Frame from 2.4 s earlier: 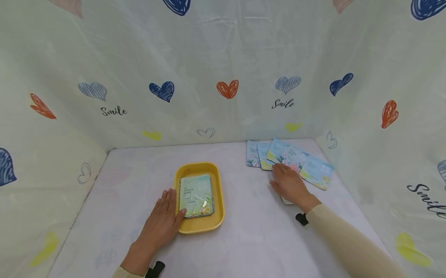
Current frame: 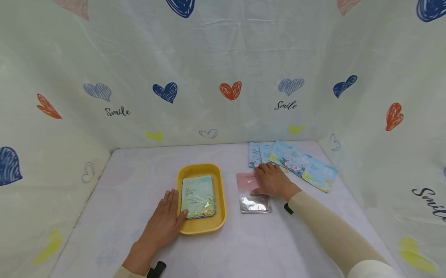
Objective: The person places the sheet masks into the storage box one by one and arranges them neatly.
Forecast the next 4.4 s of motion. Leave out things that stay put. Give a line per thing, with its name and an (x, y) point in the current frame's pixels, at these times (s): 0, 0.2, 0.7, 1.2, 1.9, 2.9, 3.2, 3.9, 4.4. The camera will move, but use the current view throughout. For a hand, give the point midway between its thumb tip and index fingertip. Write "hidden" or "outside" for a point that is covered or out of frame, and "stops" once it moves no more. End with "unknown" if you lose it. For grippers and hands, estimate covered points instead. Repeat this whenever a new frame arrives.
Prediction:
pink and silver sheet mask packet: (253, 192) (253, 193) (253, 192) (252, 185) (254, 179) (244, 176) (238, 174) (217, 178) (203, 182)
right hand: (252, 183) (252, 183) (252, 184) (251, 175) (254, 166) (250, 164) (245, 162) (224, 165) (209, 169)

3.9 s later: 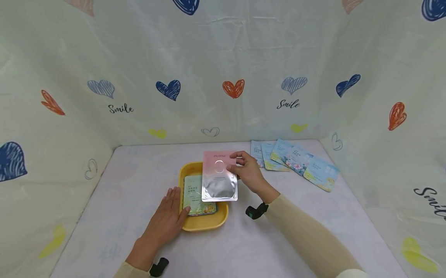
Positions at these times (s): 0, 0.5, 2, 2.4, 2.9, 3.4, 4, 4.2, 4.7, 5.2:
pink and silver sheet mask packet: (220, 176) (205, 180) (199, 193) (201, 194) stops
blue sheet mask packet with pink flowers: (257, 153) (257, 153) (257, 153) (257, 153) (257, 153) (257, 153) (257, 153) (260, 152) (259, 154) (255, 164)
right hand: (226, 163) (212, 167) (200, 179) (203, 179) (212, 171) (233, 165) (255, 164) (253, 166) (249, 171) (242, 185)

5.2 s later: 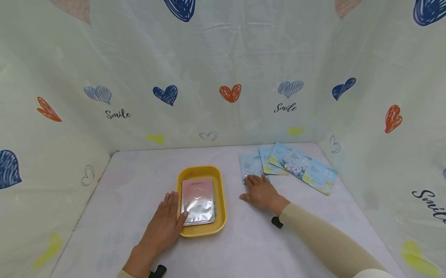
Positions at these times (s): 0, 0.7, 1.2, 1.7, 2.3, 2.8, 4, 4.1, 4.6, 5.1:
blue sheet mask packet with pink flowers: (252, 168) (249, 189) (249, 194) (249, 193) (250, 194) (249, 195) (247, 193) (248, 193) (252, 182) (242, 169)
right hand: (241, 188) (236, 215) (245, 194) (249, 185) (252, 186) (253, 176) (251, 182) (252, 180) (257, 169) (249, 156)

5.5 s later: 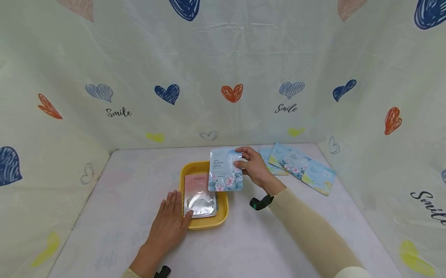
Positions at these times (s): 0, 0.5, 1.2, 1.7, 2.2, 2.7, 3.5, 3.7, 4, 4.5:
blue sheet mask packet with pink flowers: (226, 171) (206, 180) (197, 191) (197, 192) (199, 193) stops
right hand: (232, 158) (211, 167) (199, 177) (199, 179) (202, 180) (210, 176) (224, 163) (233, 162) (249, 163) (278, 166)

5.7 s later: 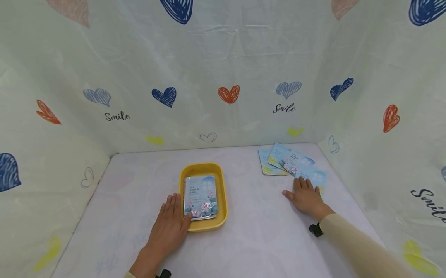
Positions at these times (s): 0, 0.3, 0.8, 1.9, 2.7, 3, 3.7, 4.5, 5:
blue sheet mask packet with yellow flowers: (310, 181) (290, 183) (257, 187) (249, 188) (250, 188) (249, 187) (248, 178) stops
right hand: (289, 187) (271, 195) (240, 202) (251, 180) (252, 183) (250, 179) (253, 167) (255, 166) (255, 162)

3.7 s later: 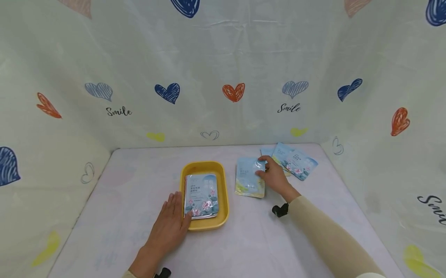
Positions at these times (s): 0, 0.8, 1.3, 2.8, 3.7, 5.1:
blue sheet mask packet with yellow flowers: (251, 178) (250, 177) (251, 175) (206, 180) (199, 192) (201, 193)
right hand: (256, 166) (257, 166) (258, 162) (211, 166) (200, 178) (250, 161)

